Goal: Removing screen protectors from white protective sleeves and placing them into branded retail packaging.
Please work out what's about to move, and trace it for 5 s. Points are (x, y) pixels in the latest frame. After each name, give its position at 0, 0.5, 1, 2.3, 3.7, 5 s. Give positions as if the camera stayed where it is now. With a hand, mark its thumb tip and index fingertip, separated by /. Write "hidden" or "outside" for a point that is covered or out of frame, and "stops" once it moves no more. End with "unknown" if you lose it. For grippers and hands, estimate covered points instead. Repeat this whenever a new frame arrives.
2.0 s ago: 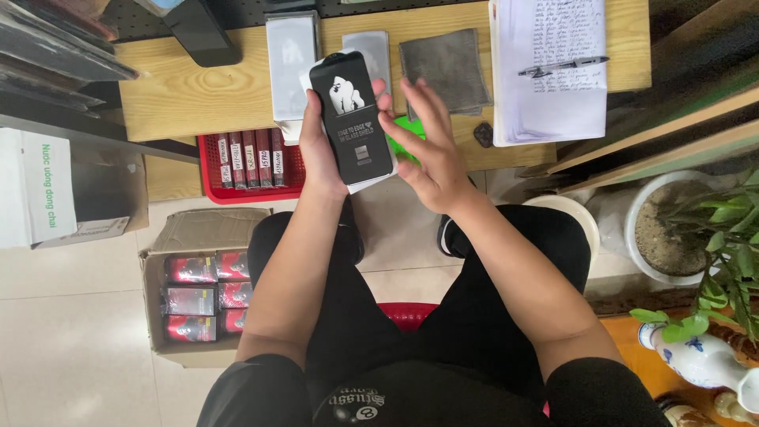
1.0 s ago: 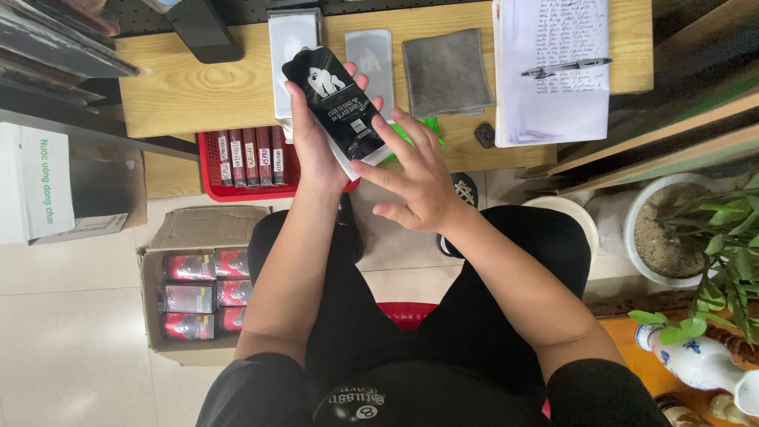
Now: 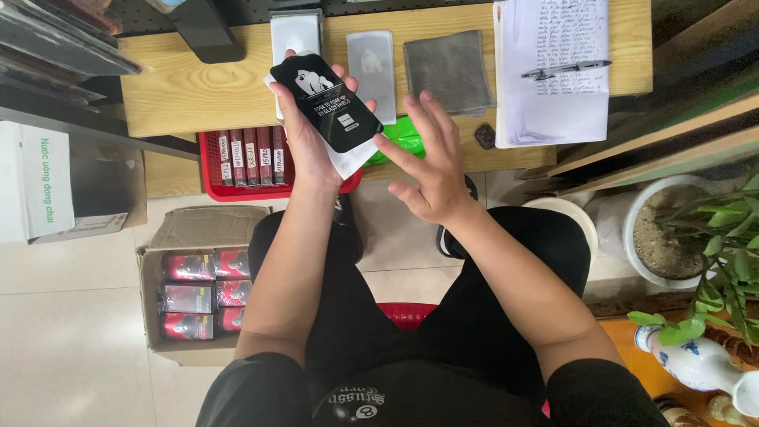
black screen protector with gorilla logo: (326, 102) (350, 110) (366, 115) (444, 134) (446, 138) (439, 136)
white protective sleeve: (344, 154) (345, 145) (348, 133) (382, 133) stops
left hand: (273, 86)/(294, 57) (306, 86)/(312, 59) (348, 91)/(342, 56) (403, 125)/(390, 76) (400, 116)/(386, 80) (396, 113)/(384, 82)
right hand: (397, 189)/(375, 138) (390, 209)/(363, 164) (398, 205)/(365, 166) (482, 94)/(453, 65) (484, 98)/(442, 74) (474, 110)/(436, 79)

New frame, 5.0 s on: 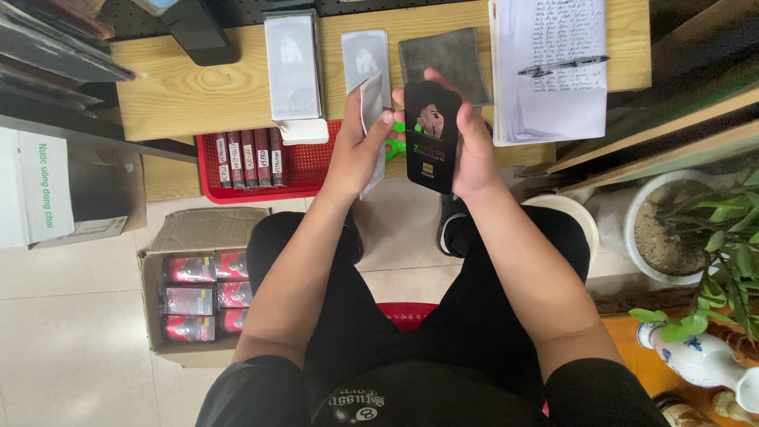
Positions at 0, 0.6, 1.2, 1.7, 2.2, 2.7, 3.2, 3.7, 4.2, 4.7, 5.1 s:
black screen protector with gorilla logo: (432, 135) (435, 135) (435, 137) (435, 136) (436, 136) (437, 137) (433, 132) (414, 121) (386, 122) stops
white protective sleeve: (372, 130) (374, 133) (375, 133) (376, 133) (378, 133) (378, 133) (382, 130) (403, 135) (383, 171) stops
left hand: (389, 112)/(377, 81) (390, 114)/(390, 90) (391, 115)/(393, 94) (390, 114)/(394, 96) (390, 114)/(393, 94) (390, 115)/(395, 93) (401, 125)/(389, 82) (420, 144)/(412, 93) (353, 110)/(415, 109) (355, 112)/(411, 110) (352, 114)/(410, 114)
right hand: (466, 109)/(428, 77) (475, 96)/(431, 74) (475, 93)/(431, 72) (476, 92)/(430, 73) (476, 90)/(431, 70) (478, 94)/(432, 70) (458, 109)/(438, 68) (422, 124)/(434, 68) (431, 116)/(411, 105) (427, 117)/(409, 114) (426, 119)/(409, 121)

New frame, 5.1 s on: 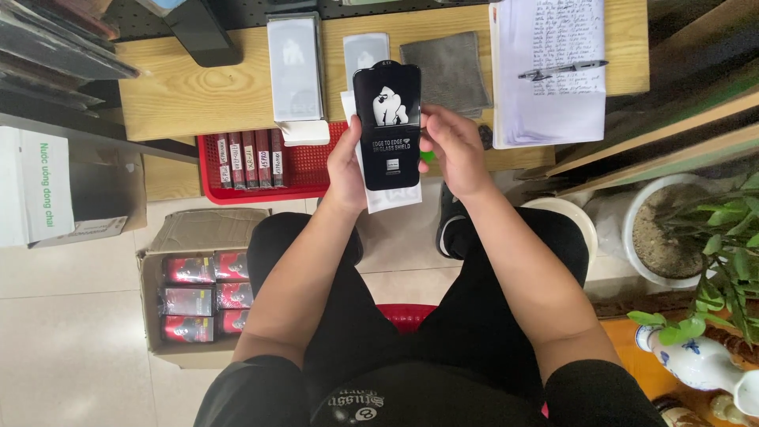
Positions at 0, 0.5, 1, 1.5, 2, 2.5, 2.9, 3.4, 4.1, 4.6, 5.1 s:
black screen protector with gorilla logo: (389, 126) (387, 125) (389, 129) (389, 129) (396, 124) (430, 111) (460, 121) (450, 130) (452, 128) (443, 130) (469, 103)
white protective sleeve: (387, 173) (387, 174) (387, 176) (387, 176) (392, 180) (415, 128) (408, 145) (407, 139) (407, 146) (398, 161) (404, 142)
left hand: (356, 115)/(413, 116) (352, 111)/(419, 115) (357, 108)/(415, 114) (358, 110)/(414, 114) (370, 104)/(423, 110) (422, 140)/(436, 119) (408, 129)/(391, 157) (412, 138)/(406, 140) (408, 140)/(398, 149) (409, 129)/(411, 133) (408, 132)/(408, 132)
right hand: (429, 121)/(412, 123) (428, 119)/(410, 121) (427, 129)/(414, 131) (429, 128)/(414, 134) (435, 110)/(422, 91) (420, 123)/(442, 72) (486, 93)/(500, 48) (477, 98)/(485, 48) (481, 94)/(486, 48) (470, 95)/(464, 55) (529, 74)/(519, 54)

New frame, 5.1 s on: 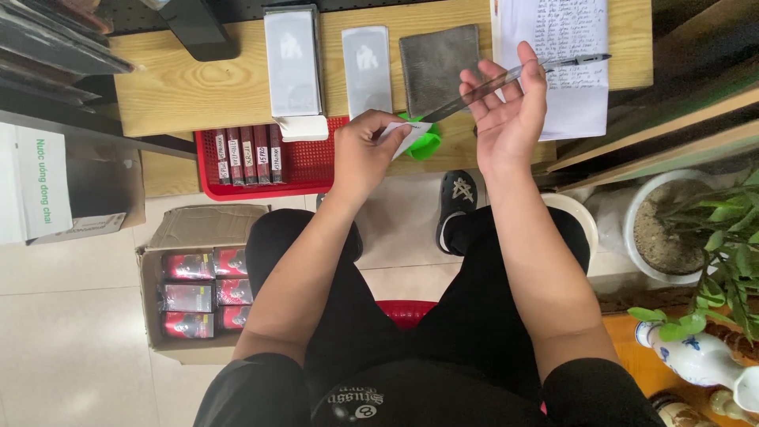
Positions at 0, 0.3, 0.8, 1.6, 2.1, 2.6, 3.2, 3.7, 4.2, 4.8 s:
black screen protector with gorilla logo: (468, 97) (467, 98) (466, 96) (465, 97) (459, 100) (448, 109) (433, 97) hidden hidden hidden
white protective sleeve: (403, 138) (398, 134) (397, 134) (386, 139) (386, 140) (388, 146) (398, 153) (389, 150) (403, 141) (398, 148)
left hand: (407, 127)/(407, 127) (406, 130)/(407, 129) (404, 129)/(404, 127) (408, 129)/(406, 127) (414, 134)/(410, 132) (415, 134)/(422, 126) (397, 117)/(402, 119) (378, 105)/(380, 102) (412, 130)/(411, 123) (411, 131)/(409, 127)
right hand: (530, 68)/(520, 48) (515, 68)/(511, 51) (514, 68)/(506, 53) (500, 68)/(511, 60) (484, 71)/(503, 59) (465, 80)/(492, 62) (441, 92)/(467, 55) (409, 133)/(407, 104) (421, 119)/(418, 95) (412, 123)/(412, 108)

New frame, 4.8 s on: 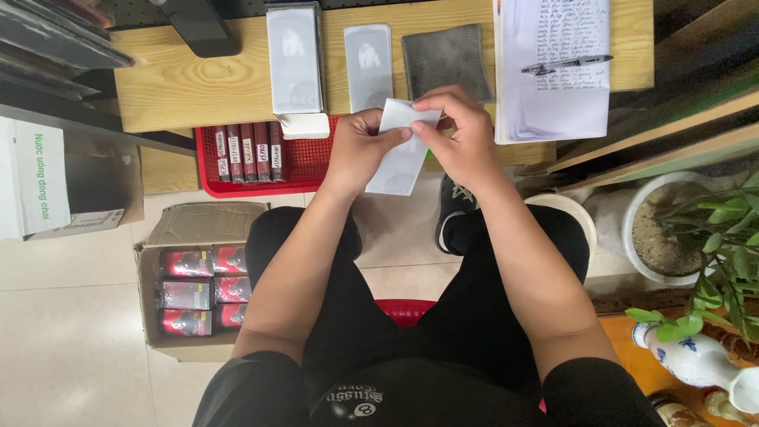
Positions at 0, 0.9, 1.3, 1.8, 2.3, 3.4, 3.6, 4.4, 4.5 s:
white protective sleeve: (401, 147) (363, 139) (389, 134) (417, 165) (416, 174) (356, 81) (274, 50) (293, 60) (293, 60)
left hand: (415, 129)/(412, 126) (313, 70)/(342, 83) (374, 100)/(383, 109) (419, 129)/(410, 146) (415, 141)/(416, 158) (381, 113)/(341, 63) (307, 79)/(266, 51) (357, 75)/(332, 59) (383, 99)/(370, 101)
right hand: (415, 122)/(415, 107) (373, 192)/(368, 196) (374, 171)/(367, 175) (441, 97)/(441, 130) (418, 111)/(439, 141) (377, 157)/(381, 158) (378, 158)/(379, 153) (390, 148)/(396, 148) (402, 135)/(402, 132)

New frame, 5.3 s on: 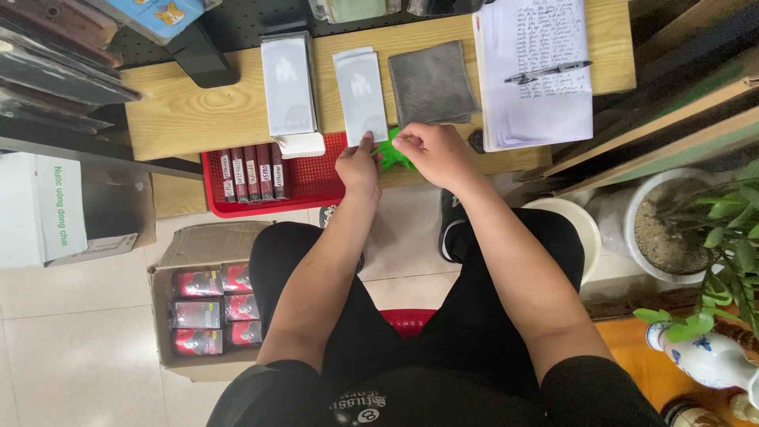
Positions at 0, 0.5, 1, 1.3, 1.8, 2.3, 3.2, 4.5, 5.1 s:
white protective sleeve: (361, 96) (365, 105) (301, 167) (309, 161) (309, 150) (308, 144) (336, 151) (411, 194) (386, 207)
black screen protector with gorilla logo: hidden hidden hidden hidden hidden (346, 88) (380, 92) (519, 111) (422, 166)
left hand: (368, 133)/(369, 144) (386, 144)/(374, 140) (299, 120)/(396, 126) (319, 123)/(402, 143) (317, 128)/(396, 144) (315, 120)/(394, 133) (342, 130)/(409, 153) (407, 185)/(448, 204) (388, 160)/(444, 172)
right hand: (397, 144)/(397, 142) (385, 136)/(385, 155) (369, 202)/(378, 225) (368, 194)/(379, 213) (364, 189)/(368, 189) (360, 186)/(369, 207) (427, 117)/(417, 114) (599, 60)/(557, 45) (457, 91)/(416, 103)

